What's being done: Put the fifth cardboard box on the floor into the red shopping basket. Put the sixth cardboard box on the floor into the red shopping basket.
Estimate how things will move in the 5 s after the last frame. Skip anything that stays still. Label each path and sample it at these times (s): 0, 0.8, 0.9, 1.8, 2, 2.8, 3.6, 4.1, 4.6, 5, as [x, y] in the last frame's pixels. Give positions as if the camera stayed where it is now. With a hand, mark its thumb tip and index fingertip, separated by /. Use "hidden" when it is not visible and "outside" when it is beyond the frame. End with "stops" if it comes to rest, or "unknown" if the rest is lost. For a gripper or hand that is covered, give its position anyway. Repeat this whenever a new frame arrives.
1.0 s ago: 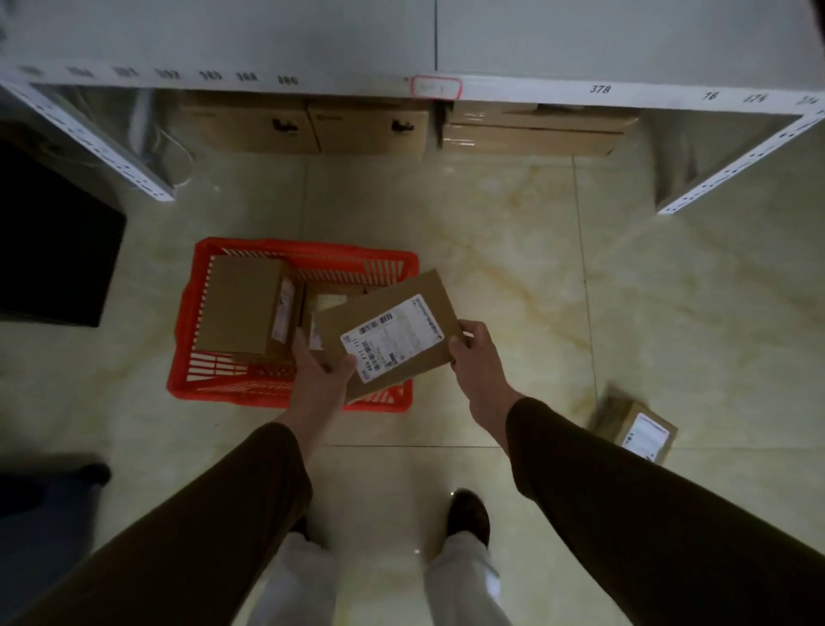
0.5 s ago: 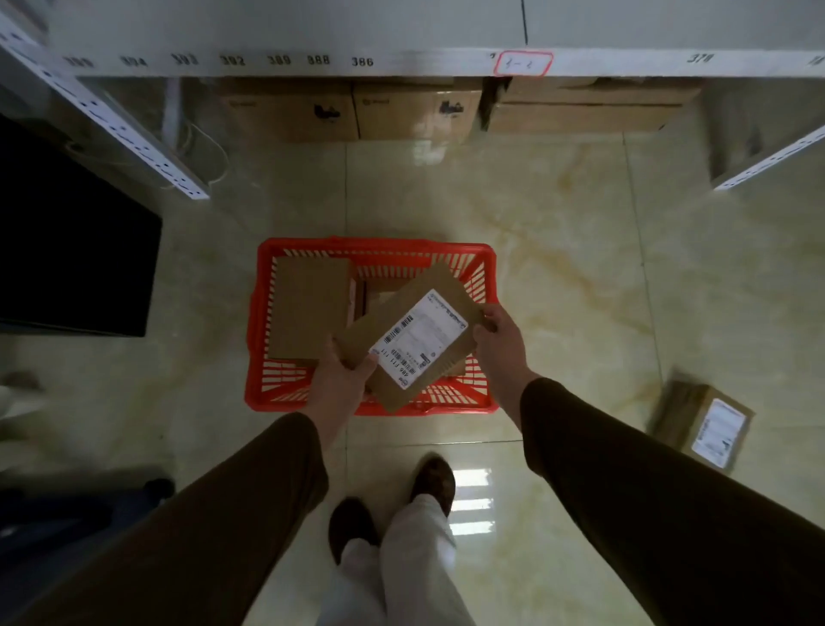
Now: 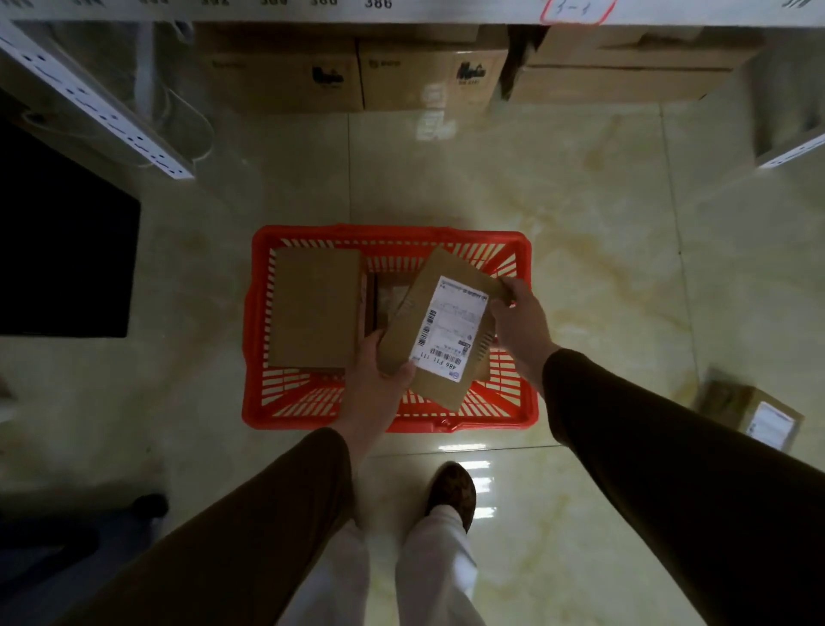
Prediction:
larger cardboard box with white label: [445, 328] [411, 313] [414, 313] [407, 314] [400, 309] stops
small cardboard box with white label: [757, 418] [757, 418] [757, 418] [757, 418] [757, 418] [757, 418] [757, 418] [754, 437] [793, 416] [712, 373]
left hand: [422, 360]/[394, 322] [399, 358]/[367, 333] [399, 358]/[368, 332] [376, 369]/[365, 334] [388, 366]/[382, 332] [683, 440]/[667, 397] outside/[797, 430] [776, 459]/[741, 431] [819, 455]/[787, 435] [737, 430]/[702, 401]
right hand: [495, 302]/[496, 279] [437, 339]/[444, 308] [436, 346]/[441, 314] [430, 369]/[441, 351] [441, 367]/[454, 350] [741, 473]/[738, 458] outside [791, 472]/[775, 463] outside [811, 437]/[810, 414]

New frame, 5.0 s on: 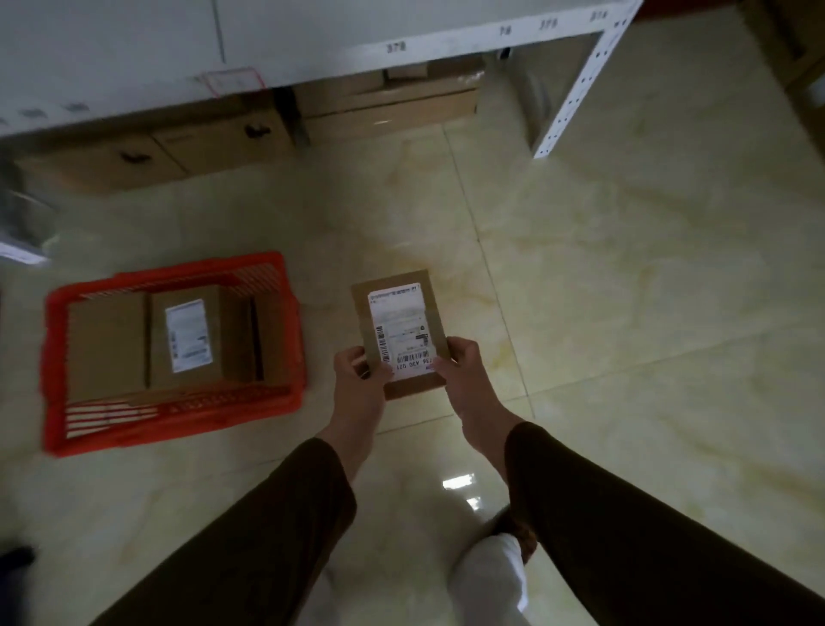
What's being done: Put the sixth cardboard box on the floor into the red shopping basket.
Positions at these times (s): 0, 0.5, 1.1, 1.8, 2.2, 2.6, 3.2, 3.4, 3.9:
small cardboard box with white label: [401, 332] [243, 352] [208, 346] [214, 336] [225, 326] [254, 325] [260, 324] [261, 322] [266, 328]
left hand: [384, 370]/[368, 353] [210, 374]/[203, 348] [158, 356]/[162, 326] [169, 328]/[130, 274] [193, 333]/[183, 318] [216, 329]/[224, 316] [220, 331]/[230, 324] [221, 333]/[226, 319] [229, 352]/[213, 305]
right hand: [436, 363]/[444, 346] [259, 374]/[266, 359] [212, 310]/[226, 320] [214, 336]/[222, 350] [201, 352]/[210, 363] [244, 345]/[260, 351] [254, 343]/[269, 350] [253, 341]/[265, 349] [258, 349]/[262, 357]

